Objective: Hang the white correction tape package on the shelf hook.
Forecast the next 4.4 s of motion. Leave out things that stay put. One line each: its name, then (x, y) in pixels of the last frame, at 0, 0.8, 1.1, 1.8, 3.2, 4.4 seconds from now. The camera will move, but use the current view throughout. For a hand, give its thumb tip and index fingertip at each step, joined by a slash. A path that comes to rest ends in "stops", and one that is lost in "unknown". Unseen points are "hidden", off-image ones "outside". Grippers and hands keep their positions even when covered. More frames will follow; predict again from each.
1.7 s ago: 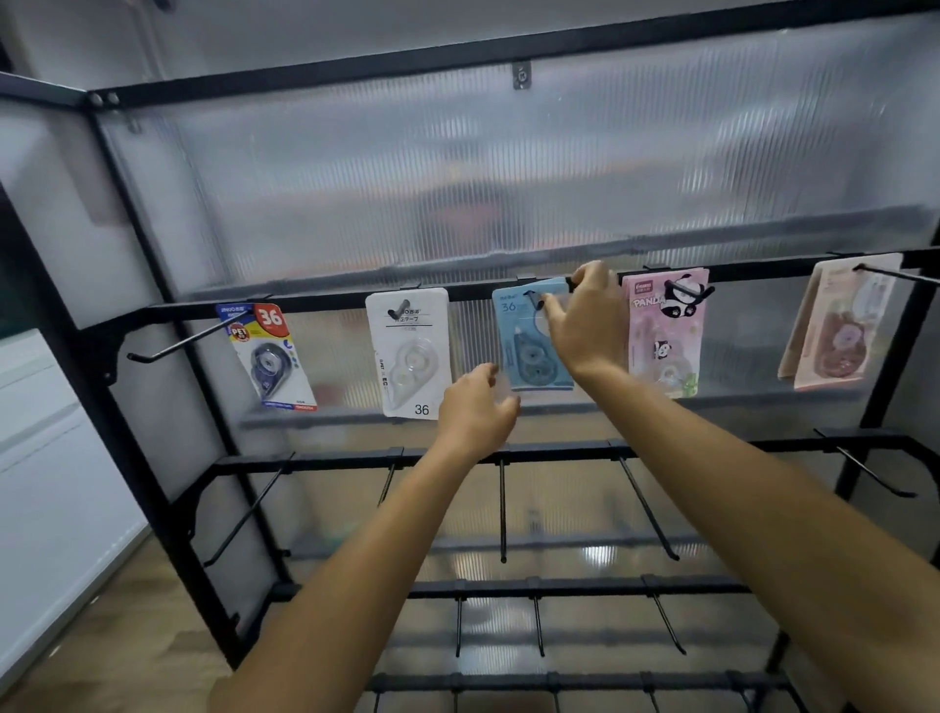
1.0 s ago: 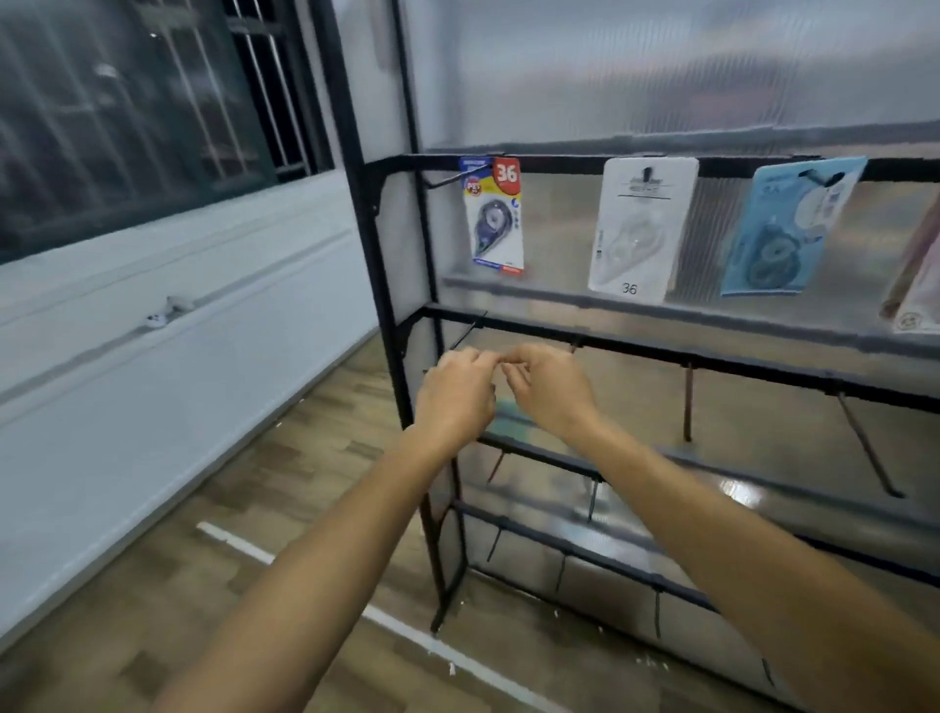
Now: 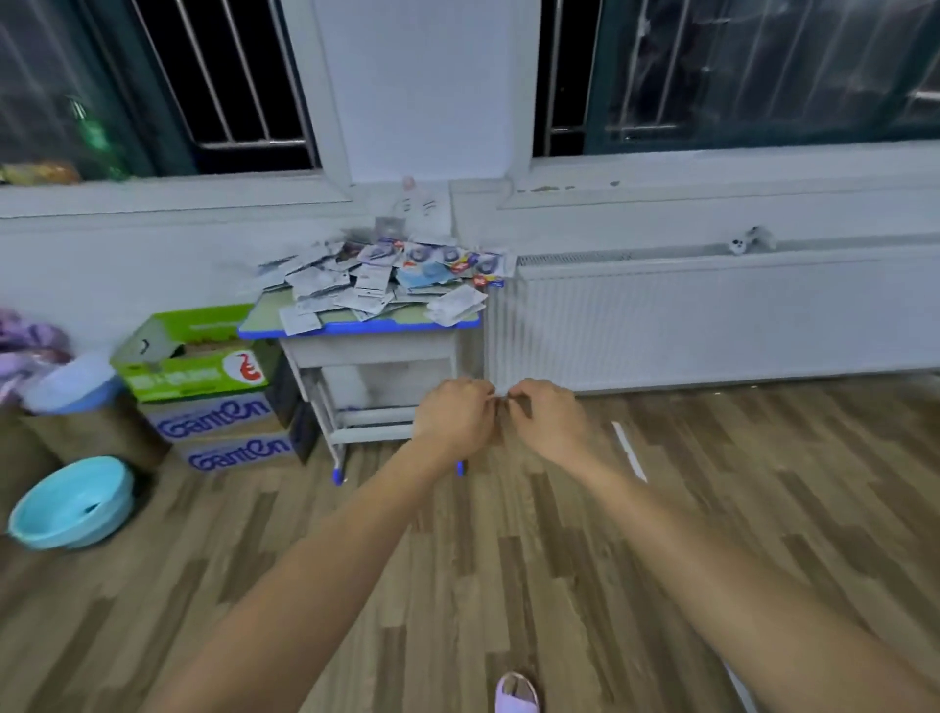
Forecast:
white correction tape package: (457, 303) (457, 303) (457, 303) (459, 302) (681, 345) hidden
white correction tape package: hidden hidden hidden (449, 317) (636, 317) outside
left hand: (489, 397)/(486, 394) (437, 310)/(428, 303) (432, 311)/(423, 299) (433, 320)/(432, 323) (613, 320)/(617, 323) outside
right hand: (511, 397)/(509, 393) (465, 310)/(470, 308) (460, 304)/(473, 303) (461, 312)/(465, 321) (671, 380)/(683, 369) unknown

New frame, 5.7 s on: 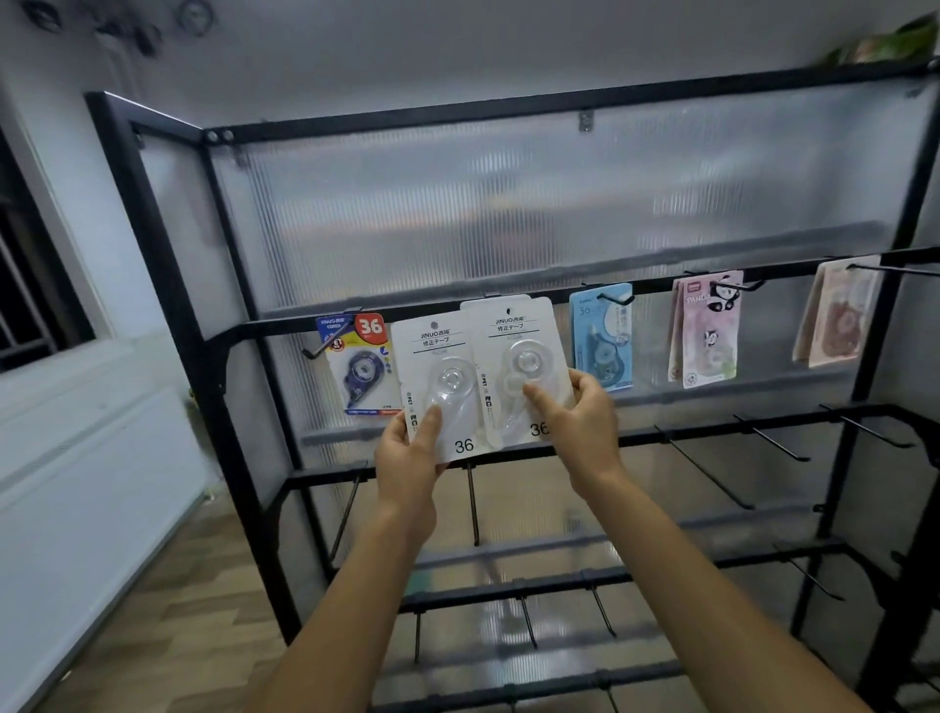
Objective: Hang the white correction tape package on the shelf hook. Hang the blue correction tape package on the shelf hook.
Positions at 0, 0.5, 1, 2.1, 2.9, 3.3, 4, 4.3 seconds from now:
white correction tape package: (441, 388) (444, 373) (543, 342) (536, 345) hidden hidden hidden hidden
left hand: (435, 404)/(435, 403) (411, 405)/(410, 406) (491, 388)/(488, 387) (497, 416)/(492, 431) outside unknown
right hand: (524, 380)/(550, 372) (511, 373)/(535, 371) (537, 379)/(526, 388) (545, 420)/(551, 407) outside unknown

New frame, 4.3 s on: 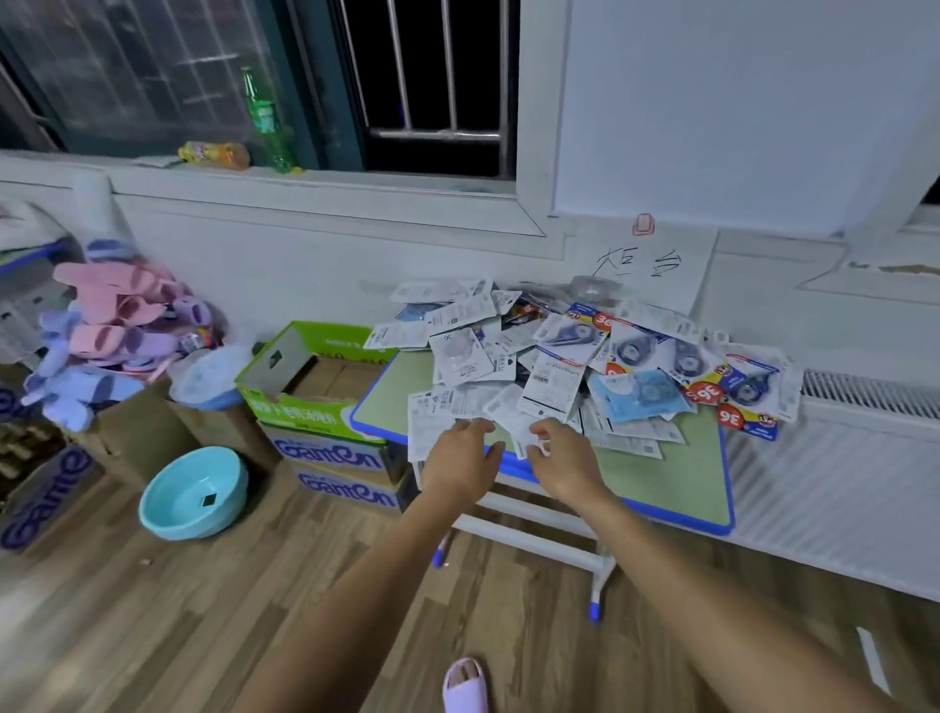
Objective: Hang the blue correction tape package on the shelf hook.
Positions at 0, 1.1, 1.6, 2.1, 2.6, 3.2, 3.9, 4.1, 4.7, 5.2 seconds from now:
blue and white correction tape package: (574, 334) (583, 329) (592, 311) (617, 286) (700, 367) outside hidden hidden hidden hidden
light blue correction tape package: (656, 319) (651, 309) (648, 307) (689, 282) (776, 413) outside hidden hidden hidden hidden
left hand: (498, 440)/(488, 424) (594, 335)/(563, 316) (603, 324)/(575, 285) (633, 300)/(598, 260) (705, 375)/(704, 337) outside unknown
right hand: (530, 445)/(531, 428) (652, 336)/(662, 311) (669, 322)/(656, 306) (717, 286)/(717, 282) (819, 431)/(819, 429) outside unknown

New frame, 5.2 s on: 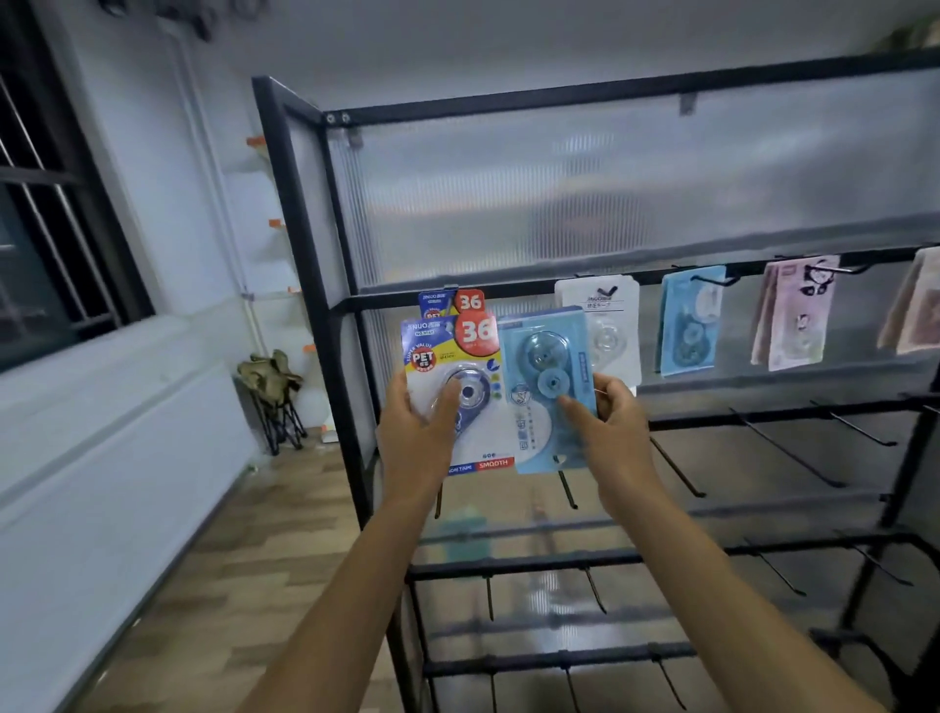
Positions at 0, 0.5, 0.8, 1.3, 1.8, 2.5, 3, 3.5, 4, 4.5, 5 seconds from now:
blue and white correction tape package: (458, 394) (452, 390) (453, 362) (450, 343) (455, 341) (455, 341) (455, 341) (455, 341) (455, 341) hidden hidden
light blue correction tape package: (549, 391) (539, 386) (562, 396) (569, 409) (669, 421) (779, 342) (750, 332) (724, 314) (726, 318) hidden hidden
left hand: (455, 379)/(433, 367) (444, 374)/(422, 359) (452, 346)/(430, 342) (451, 343)/(400, 330) (652, 435)/(641, 379) (743, 379)/(704, 347) (725, 374)/(692, 336) (705, 389)/(669, 349) (579, 470)/(577, 447) outside unknown
right hand: (557, 389)/(571, 377) (551, 387)/(559, 371) (574, 401)/(582, 390) (586, 428)/(598, 397) (644, 413)/(649, 405) (759, 281)/(761, 286) (730, 276)/(734, 282) (714, 307)/(731, 302) (586, 441)/(579, 440) outside unknown

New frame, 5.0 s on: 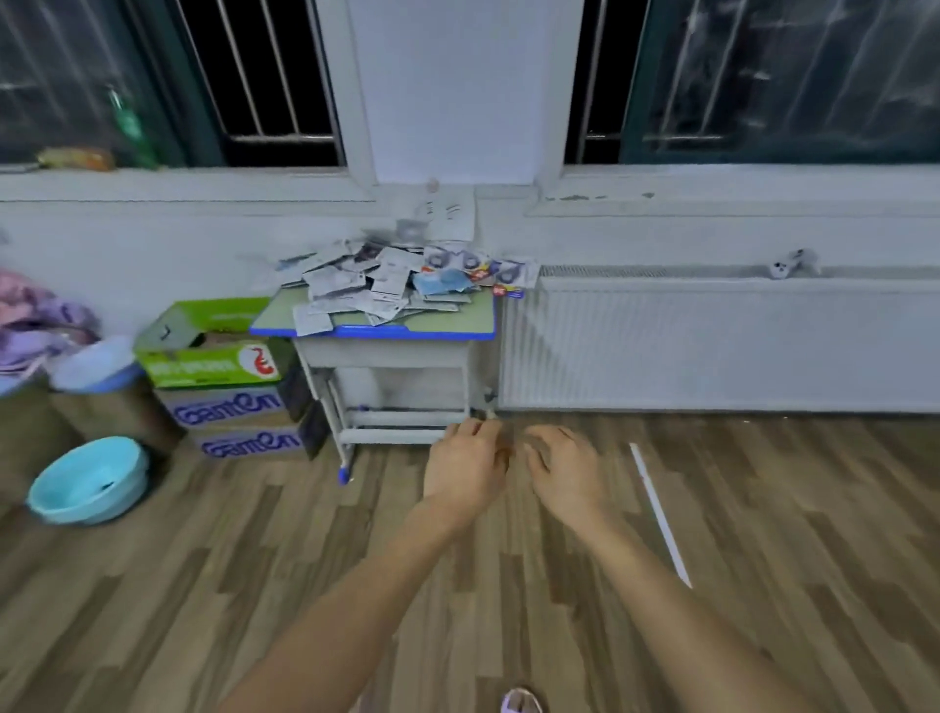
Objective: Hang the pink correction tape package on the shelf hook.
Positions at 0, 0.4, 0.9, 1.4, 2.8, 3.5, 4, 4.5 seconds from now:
pink panda correction tape package: hidden hidden hidden hidden (380, 236) (369, 241) (375, 248) (401, 258)
peach-pink correction tape package: hidden hidden hidden hidden (399, 252) (393, 225) (406, 235) (427, 266)
left hand: (501, 447)/(499, 426) (432, 359)/(423, 348) (362, 310)/(350, 304) (351, 278)/(341, 275) (388, 241)/(382, 235) (374, 236)/(377, 240) (379, 248)/(380, 248) (399, 247)/(404, 259)
right hand: (532, 447)/(528, 434) (451, 352)/(451, 343) (386, 308)/(389, 303) (388, 275)/(397, 271) (403, 247)/(401, 244) (400, 230)/(401, 216) (420, 235)/(417, 230) (440, 259)/(441, 257)

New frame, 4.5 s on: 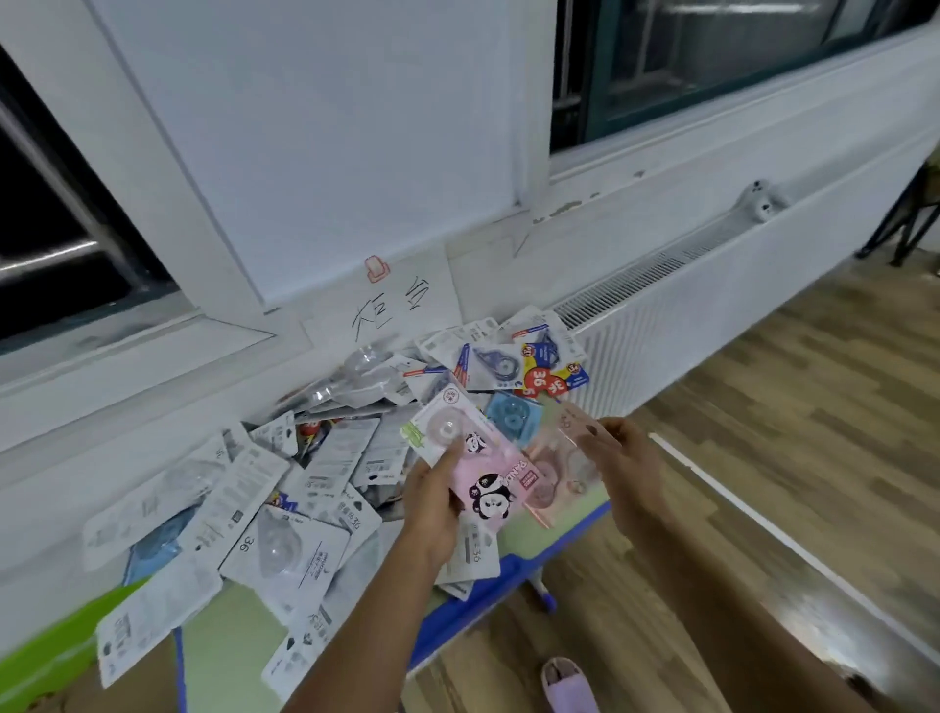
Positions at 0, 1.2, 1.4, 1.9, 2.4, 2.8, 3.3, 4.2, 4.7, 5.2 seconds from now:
pink panda correction tape package: (472, 457) outside hidden hidden hidden hidden hidden hidden hidden hidden
peach-pink correction tape package: (561, 462) outside hidden hidden hidden hidden hidden hidden hidden hidden
left hand: (466, 443)/(464, 448) outside outside unknown

